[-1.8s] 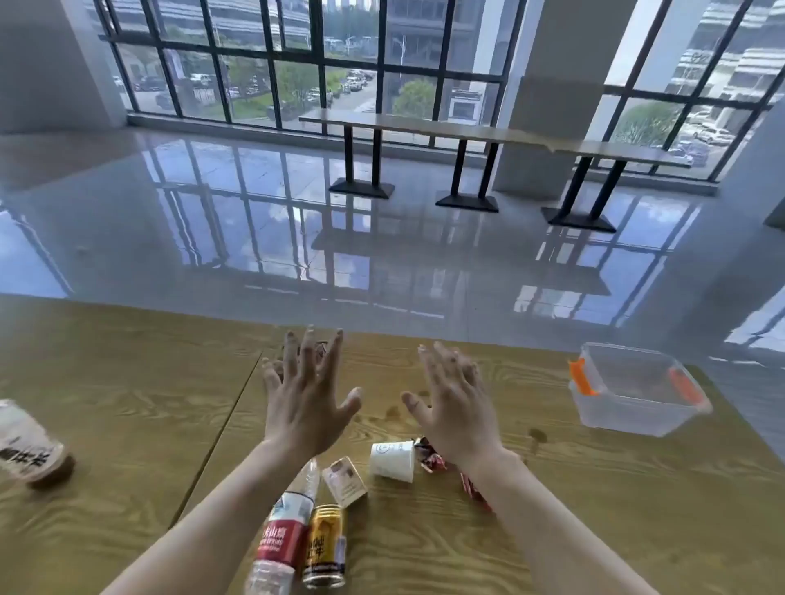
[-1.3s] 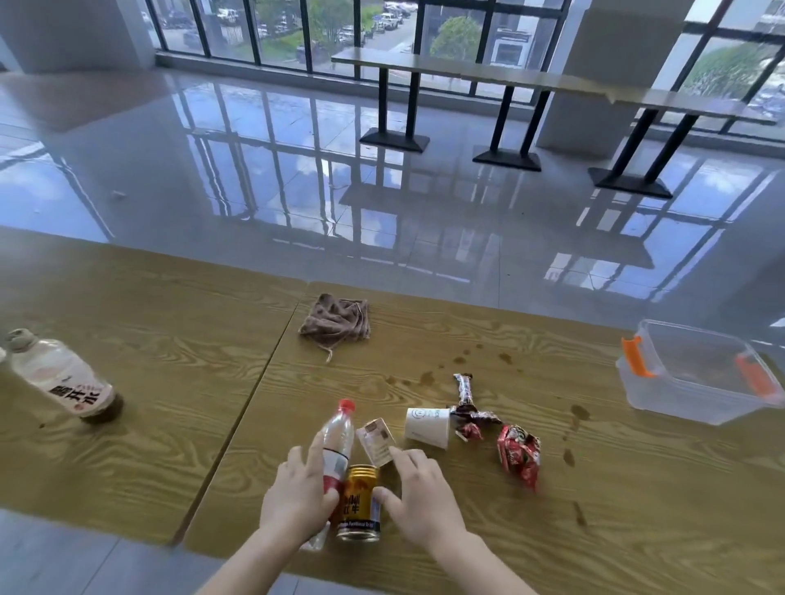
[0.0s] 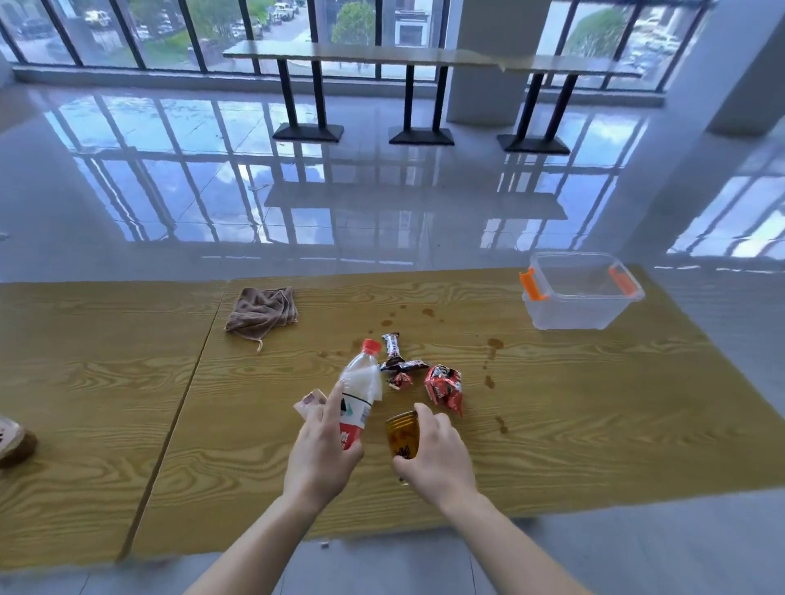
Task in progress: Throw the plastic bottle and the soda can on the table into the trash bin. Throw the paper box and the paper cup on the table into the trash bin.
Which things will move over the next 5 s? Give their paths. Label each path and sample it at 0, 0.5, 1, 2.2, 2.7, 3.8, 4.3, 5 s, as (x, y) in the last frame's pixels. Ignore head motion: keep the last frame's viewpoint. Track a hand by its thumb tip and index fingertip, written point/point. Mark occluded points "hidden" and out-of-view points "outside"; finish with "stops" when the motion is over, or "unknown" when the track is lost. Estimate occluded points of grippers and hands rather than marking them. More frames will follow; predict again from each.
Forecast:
clear plastic bottle with red cap and label: (353, 407) (478, 495) outside outside outside stops
gold soda can: (404, 439) (530, 544) outside outside outside stops
left hand: (358, 438)/(343, 380) (469, 536)/(484, 460) outside outside outside outside (563, 582)/(575, 508) (339, 432)/(336, 380)
right hand: (394, 456)/(418, 402) (509, 556)/(568, 522) outside outside outside outside outside/(640, 559) (390, 426)/(407, 387)

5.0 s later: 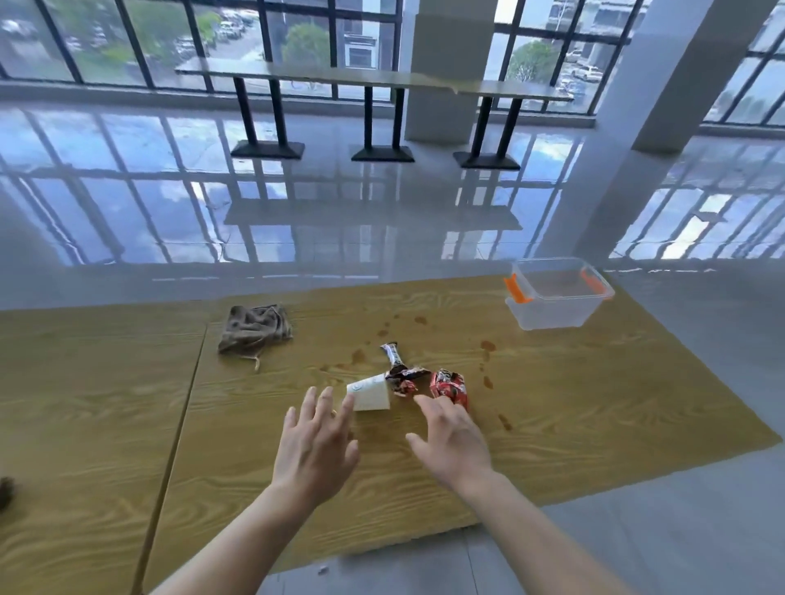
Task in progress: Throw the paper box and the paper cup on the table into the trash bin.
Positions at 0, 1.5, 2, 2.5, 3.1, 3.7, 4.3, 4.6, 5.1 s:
small paper box: hidden (331, 432) (364, 412) (476, 455) outside outside outside hidden hidden
white paper cup: (369, 394) (355, 405) (394, 397) (513, 471) outside outside outside outside outside
left hand: (357, 441)/(349, 390) (330, 442)/(327, 416) (354, 424)/(357, 395) (469, 473)/(480, 439) outside outside outside outside outside
right hand: (408, 429)/(418, 390) (367, 394)/(354, 381) (401, 397)/(394, 371) (520, 479)/(529, 440) outside outside outside outside outside

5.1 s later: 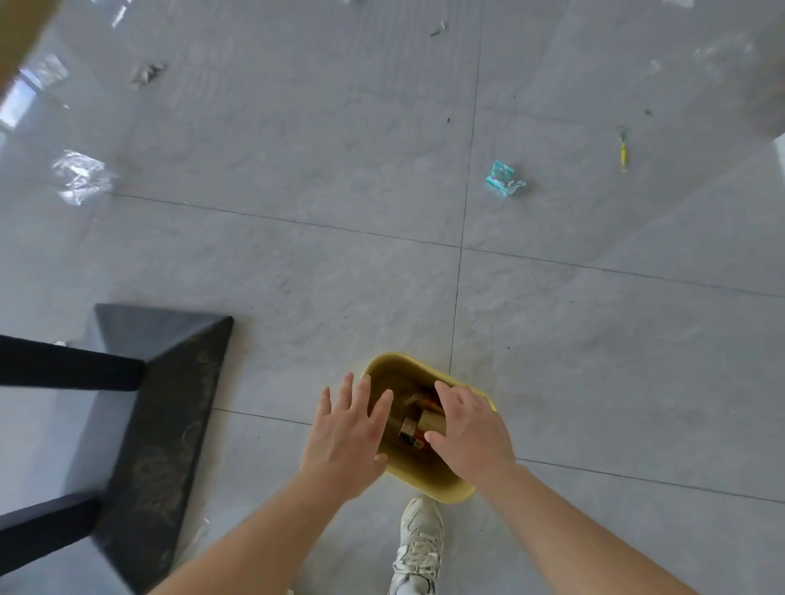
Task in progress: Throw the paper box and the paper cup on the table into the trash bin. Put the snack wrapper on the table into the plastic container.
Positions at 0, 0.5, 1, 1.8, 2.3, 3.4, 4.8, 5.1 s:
left hand: (390, 449)/(389, 385) (305, 489)/(267, 373) unknown
right hand: (423, 423)/(438, 377) (368, 426)/(391, 341) outside unknown

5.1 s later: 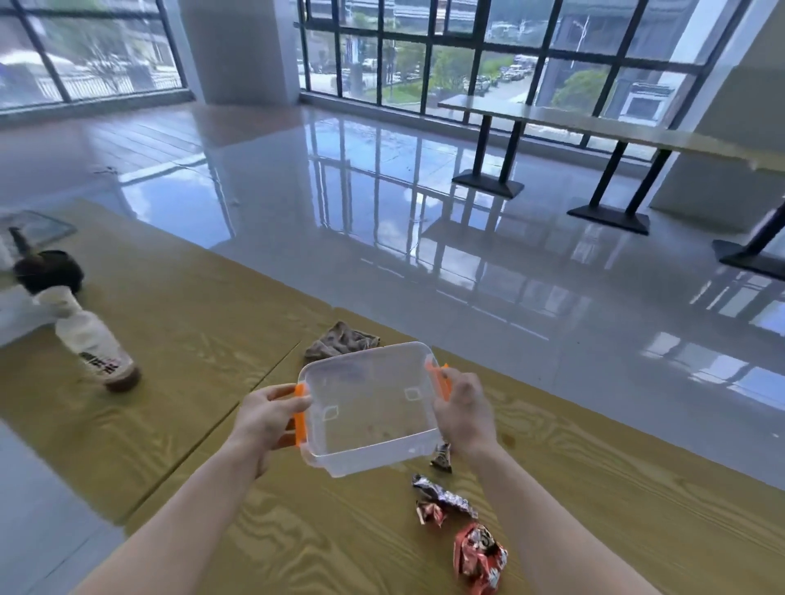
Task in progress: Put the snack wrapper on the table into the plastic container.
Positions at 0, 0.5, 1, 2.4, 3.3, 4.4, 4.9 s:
clear plastic container with orange latches: (370, 410) (305, 442) (319, 449) stops
large crumpled red snack wrapper: (480, 557) hidden hidden (470, 555) (476, 545) (354, 435) (339, 436)
small red wrapper scrap: (430, 513) hidden hidden hidden (443, 518) (325, 433) (327, 436)
left hand: (313, 399)/(304, 390) (244, 440)/(236, 428) (259, 441)/(249, 426) (431, 537)/(445, 496) (422, 525)/(432, 524) (309, 443)/(309, 442) (284, 463)/(294, 454)
right hand: (436, 382)/(436, 370) (368, 406)/(370, 399) (371, 430)/(388, 411) (458, 573)/(475, 508) (476, 560)/(475, 507) (351, 448)/(341, 405) (341, 440)/(321, 409)

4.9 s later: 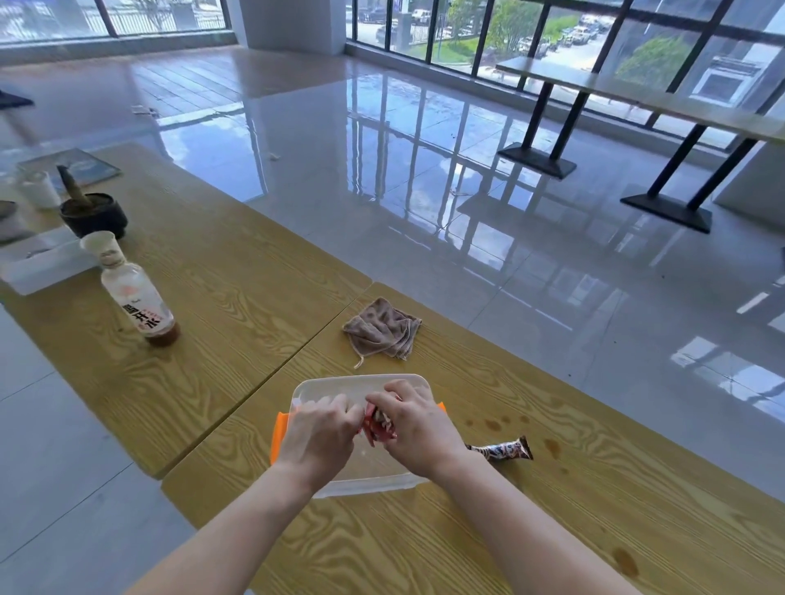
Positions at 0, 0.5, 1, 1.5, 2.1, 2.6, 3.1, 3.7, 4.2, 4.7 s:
large crumpled red snack wrapper: (380, 423) (375, 444) stops
small red wrapper scrap: (367, 420) (354, 437) (340, 456) (340, 456) (340, 456) (340, 456) (340, 456) hidden hidden hidden
dark brown and white snack bar wrapper: (502, 450) (502, 450) (502, 450) (494, 451) (482, 455) (508, 455) (513, 421) (423, 386) (382, 402) outside
silver and brown snack bar wrapper: (488, 500) (488, 500) (488, 500) (508, 513) (499, 514) (513, 507) (507, 453) (390, 415) (574, 479) outside
left hand: (327, 447)/(338, 441) (347, 456)/(355, 442) (456, 446)/(462, 432) (489, 499)/(494, 497) (475, 505)/(475, 511) (474, 521)/(494, 518) (488, 468)/(501, 473) (354, 457)/(368, 447) (331, 461)/(339, 449) (307, 437)/(302, 390)
right hand: (387, 432)/(367, 396) (398, 427)/(390, 388) (506, 436)/(498, 396) (518, 449)/(505, 431) (515, 454)/(506, 453) (546, 465)/(542, 466) (553, 444)/(543, 430) (450, 404)/(447, 393) (399, 410)/(397, 394) (424, 408)/(431, 391)

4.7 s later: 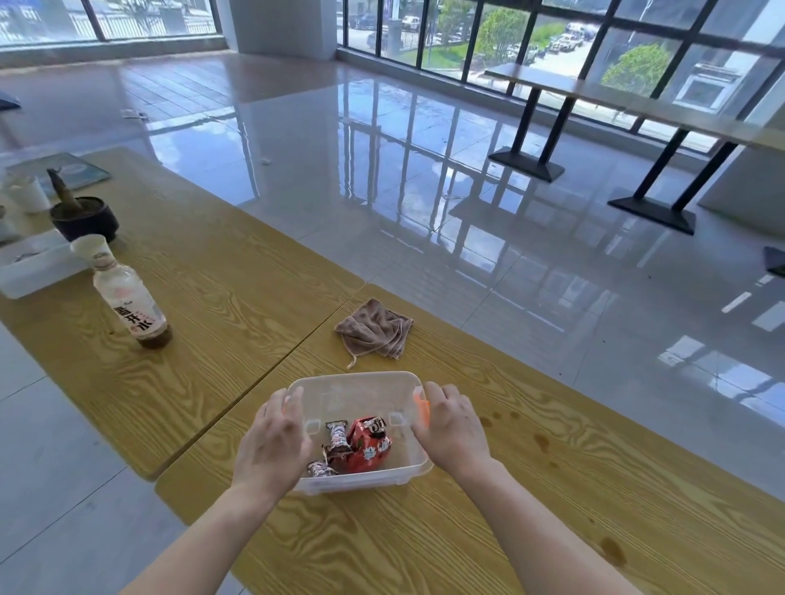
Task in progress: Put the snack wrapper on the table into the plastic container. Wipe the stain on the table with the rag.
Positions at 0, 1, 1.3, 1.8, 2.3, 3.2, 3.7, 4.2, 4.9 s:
clear plastic container with orange latches: (358, 433) (410, 430) (477, 444) (639, 521) outside outside outside outside outside
left hand: (301, 435)/(296, 388) (347, 417)/(349, 380) (415, 426)/(421, 381) (575, 479)/(584, 431) (727, 540)/(736, 494) outside outside outside (754, 460)/(760, 398)
right hand: (416, 404)/(423, 388) (483, 428)/(483, 400) (560, 461)/(561, 428) (765, 575)/(759, 539) outside outside outside outside outside

